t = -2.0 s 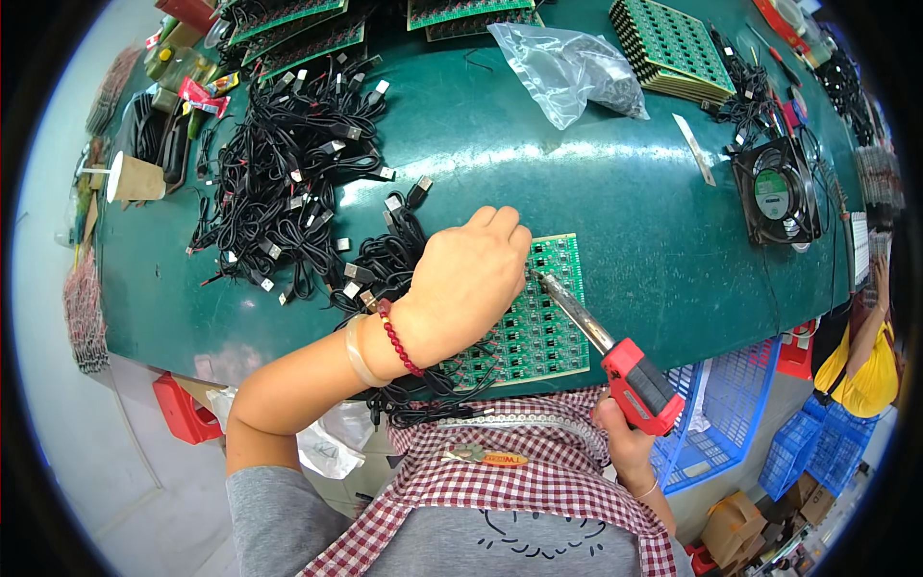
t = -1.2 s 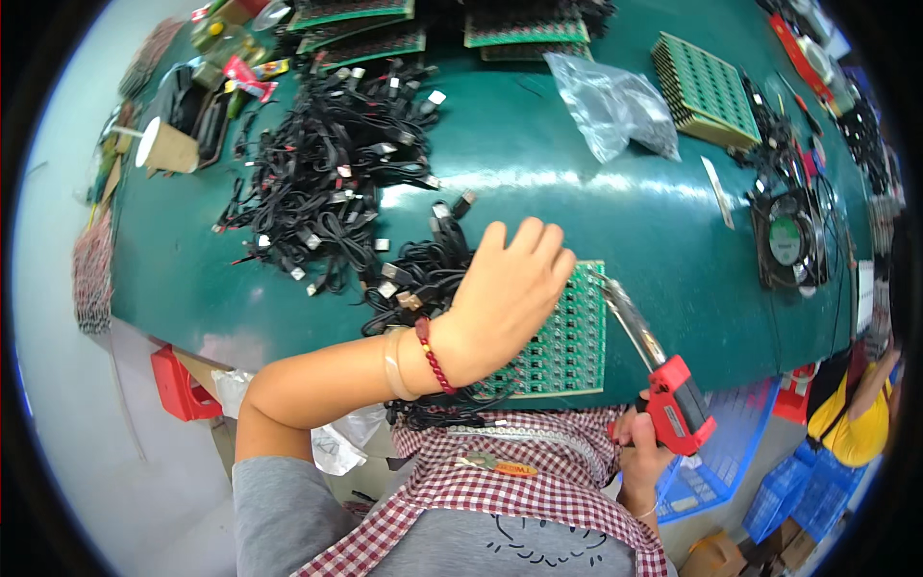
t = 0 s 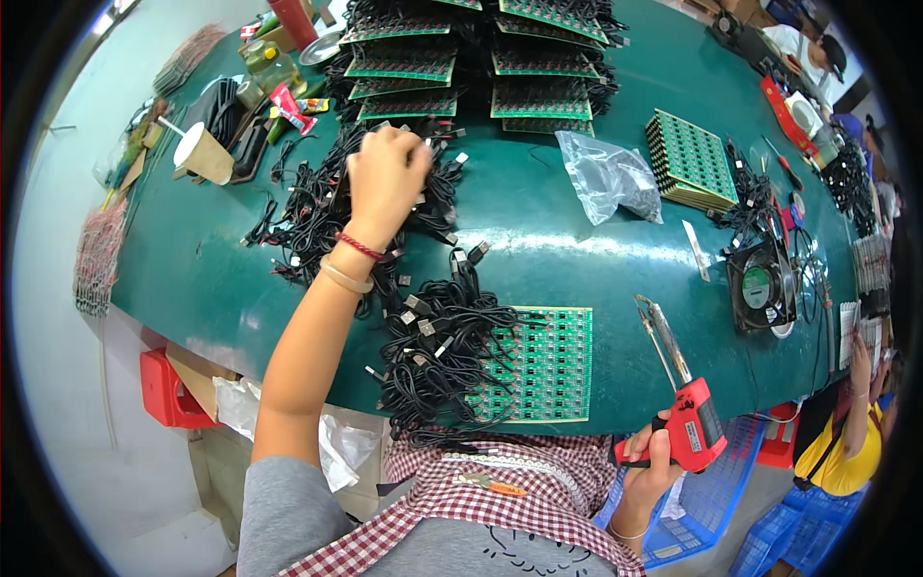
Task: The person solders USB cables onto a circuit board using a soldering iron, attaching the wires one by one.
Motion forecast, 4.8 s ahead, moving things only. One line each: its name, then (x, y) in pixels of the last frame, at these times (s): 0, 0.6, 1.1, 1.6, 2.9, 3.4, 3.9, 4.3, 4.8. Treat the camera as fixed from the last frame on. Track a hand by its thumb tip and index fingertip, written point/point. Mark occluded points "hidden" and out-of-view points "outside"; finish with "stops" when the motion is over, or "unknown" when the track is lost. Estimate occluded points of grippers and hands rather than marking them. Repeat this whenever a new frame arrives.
red soldering gun: (692, 400) (683, 322) (637, 329) (649, 316) (677, 404) (628, 416) (618, 417) (631, 421) (624, 429)
black USB cable: (418, 144) (581, 360) (571, 386) (568, 383) (472, 326) stops
left hand: (422, 145)/(414, 147) (572, 370)/(569, 391) (574, 392)/(567, 384) (560, 386)/(559, 382) (535, 342)/(532, 339) stops
right hand: (662, 431)/(667, 412) (625, 390)/(650, 349) (593, 391)/(624, 365) (590, 388)/(597, 379) (650, 443)/(651, 421) (603, 458)/(612, 439) (589, 461)/(597, 443) (600, 462)/(608, 443) (593, 470)/(600, 454)

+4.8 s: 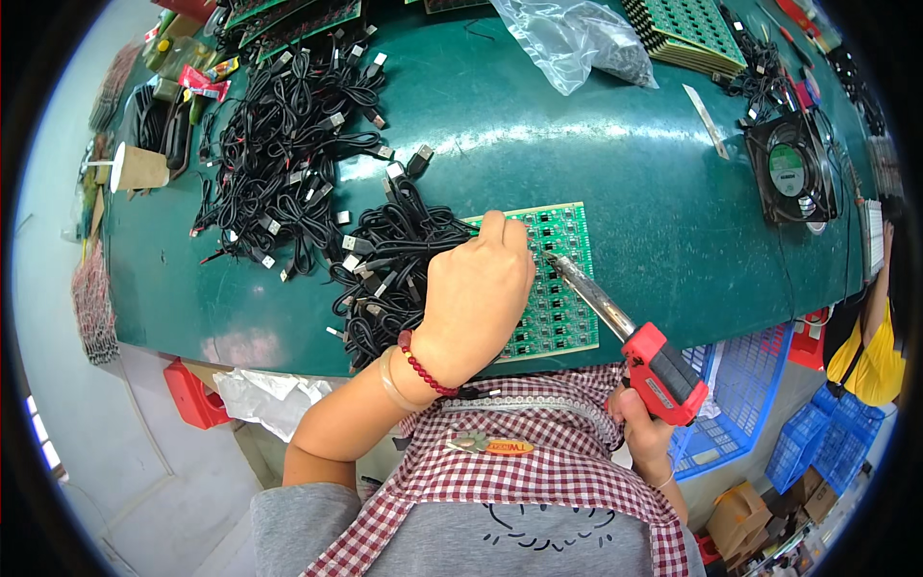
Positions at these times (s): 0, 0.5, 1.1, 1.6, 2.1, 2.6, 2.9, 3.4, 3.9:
red soldering gun: (646, 346) (647, 347) (670, 345) (712, 343) (749, 317) (756, 329) (755, 329) (766, 339) (765, 329)
black USB cable: hidden hidden hidden hidden hidden hidden hidden (286, 140) (253, 108)
left hand: (520, 252)/(509, 253) (518, 255)/(509, 253) (488, 311)/(504, 266) (435, 264)/(480, 226) (146, 479)/(141, 475) (154, 485)/(149, 479) (149, 487)/(143, 481) (293, 150)/(290, 137) (241, 96)/(260, 88)
right hand: (615, 399)/(622, 377) (615, 399)/(619, 380) (634, 392)/(639, 368) (677, 387)/(681, 358) (708, 368)/(708, 335) (721, 375)/(716, 342) (722, 375)/(717, 346) (733, 380)/(728, 352) (729, 374)/(725, 341)

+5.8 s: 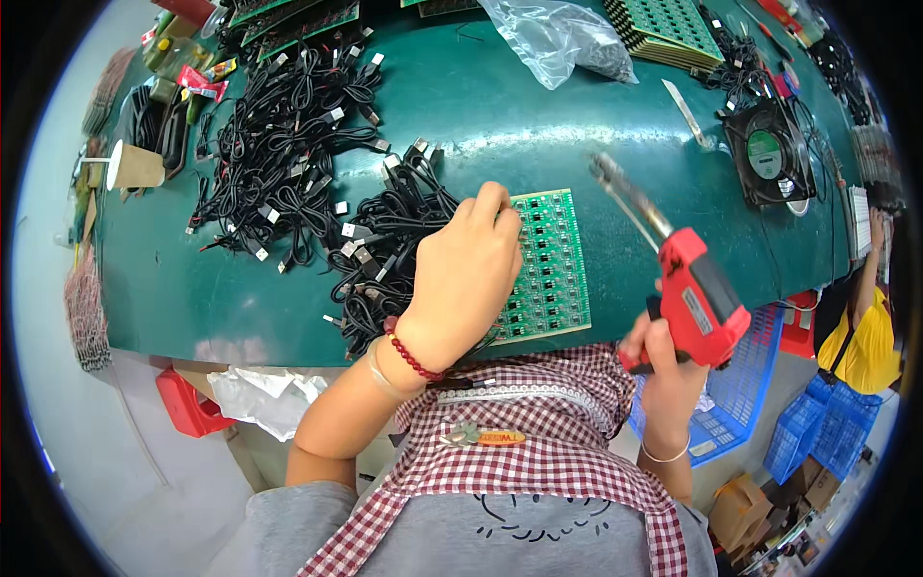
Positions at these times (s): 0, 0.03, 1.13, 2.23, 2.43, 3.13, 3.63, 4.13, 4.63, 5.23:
red soldering gun: (682, 252) (681, 264) (644, 327) (641, 340) (632, 341) (627, 343) (639, 340) (625, 337) (638, 336) (647, 335)
right hand: (648, 322)/(655, 290) (656, 331)/(661, 295) (620, 377)/(623, 361) (610, 398)/(613, 382) (615, 386)/(615, 376) (603, 391)/(609, 381) (613, 390)/(616, 382) (603, 388)/(608, 374) (613, 389)/(614, 379) (618, 385)/(620, 376)

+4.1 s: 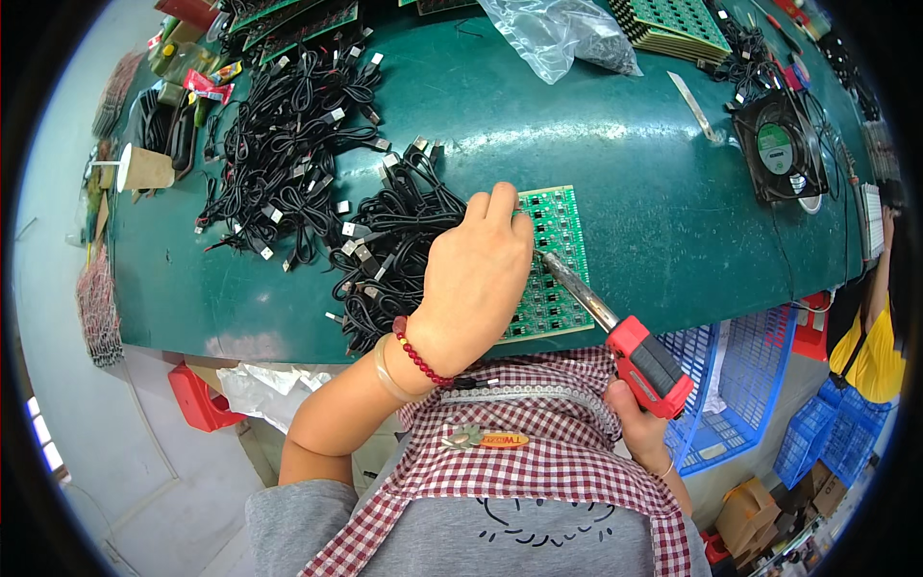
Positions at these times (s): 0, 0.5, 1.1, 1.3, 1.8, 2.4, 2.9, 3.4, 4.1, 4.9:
red soldering gun: (629, 338) (642, 336) (651, 335) (659, 332) (828, 351) (859, 285) (855, 332) (855, 336) (833, 290) (648, 250)
black USB cable: hidden hidden hidden hidden hidden hidden (279, 78) (305, 68) (187, 84) (525, 333)
left hand: (508, 249)/(508, 237) (507, 247)/(505, 238) (505, 247)/(503, 238) (497, 260)/(499, 241) (473, 281)/(491, 272) (278, 142)/(281, 114) (270, 97)/(269, 81) (290, 54)/(313, 57) (199, 83)/(220, 85) (561, 339)/(557, 340)
right hand: (605, 390)/(611, 375) (615, 391)/(617, 380) (621, 387)/(623, 377) (626, 384)/(626, 377) (790, 375)/(793, 337) (837, 284)/(832, 282) (833, 342)/(834, 327) (830, 353)/(833, 332) (805, 321)/(804, 298) (583, 336)/(603, 317)

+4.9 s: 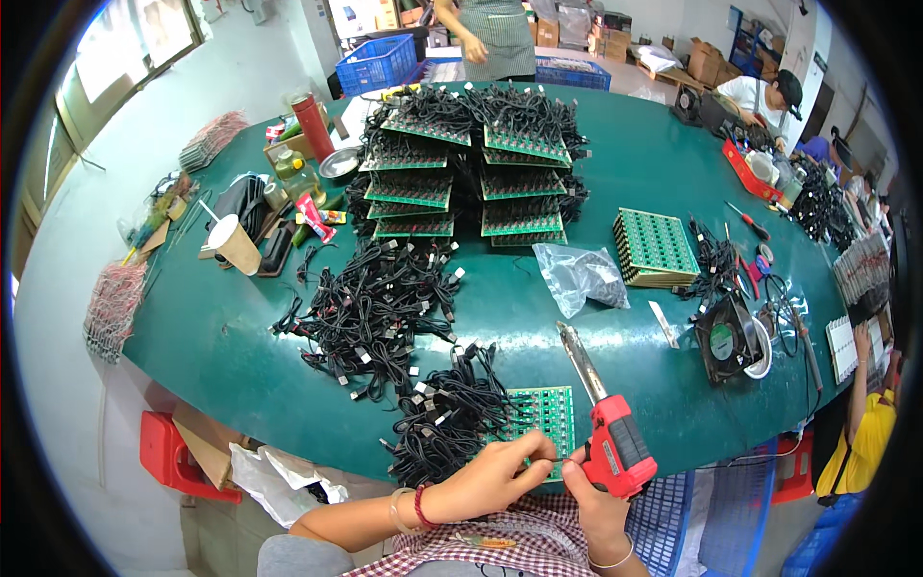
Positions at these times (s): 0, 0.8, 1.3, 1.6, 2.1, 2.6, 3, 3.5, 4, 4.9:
red soldering gun: (611, 413) (603, 390) (608, 387) (599, 393) (601, 401) (596, 393) (589, 395) (637, 448) (610, 487) (622, 490)
black USB cable: (529, 463) (522, 458) (533, 468) (529, 475) (515, 458) (530, 463) (533, 461) (481, 407) stops
left hand: (553, 467)/(549, 470) (542, 458)/(536, 457) (550, 461)/(544, 459) (547, 472)/(540, 469) (539, 455)/(532, 456) (545, 455)/(543, 451) (548, 457)/(540, 455) (524, 422)/(520, 419) stops
right hand: (567, 466)/(581, 454) (561, 452)/(568, 442) (567, 457)/(570, 446) (569, 464)/(578, 440) (566, 462)/(579, 440) (563, 452)/(570, 446) (556, 461)/(565, 452) (615, 486)/(619, 466) (588, 522)/(592, 514) (598, 525)/(599, 515)

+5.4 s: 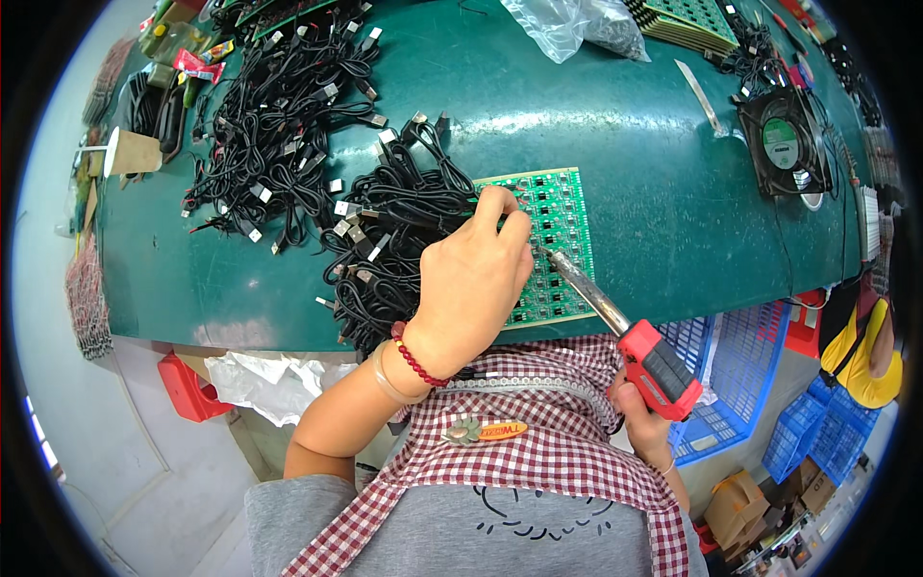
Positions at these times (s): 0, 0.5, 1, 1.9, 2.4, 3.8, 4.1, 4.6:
red soldering gun: (640, 342) (640, 347) (652, 345) (706, 325) (727, 315) (647, 219) (679, 222) (664, 212)
black USB cable: (444, 225) (445, 226) (446, 227) (414, 227) hidden hidden hidden hidden
black USB cable: hidden hidden hidden hidden (215, 151) (448, 255) (561, 328) (557, 336)
right hand: (613, 389)/(617, 381) (613, 391)/(617, 384) (619, 391)/(622, 386) (674, 369)/(674, 335) (697, 359)/(695, 326) (574, 329)/(581, 305) (596, 322)/(600, 306) (592, 334)/(596, 318)

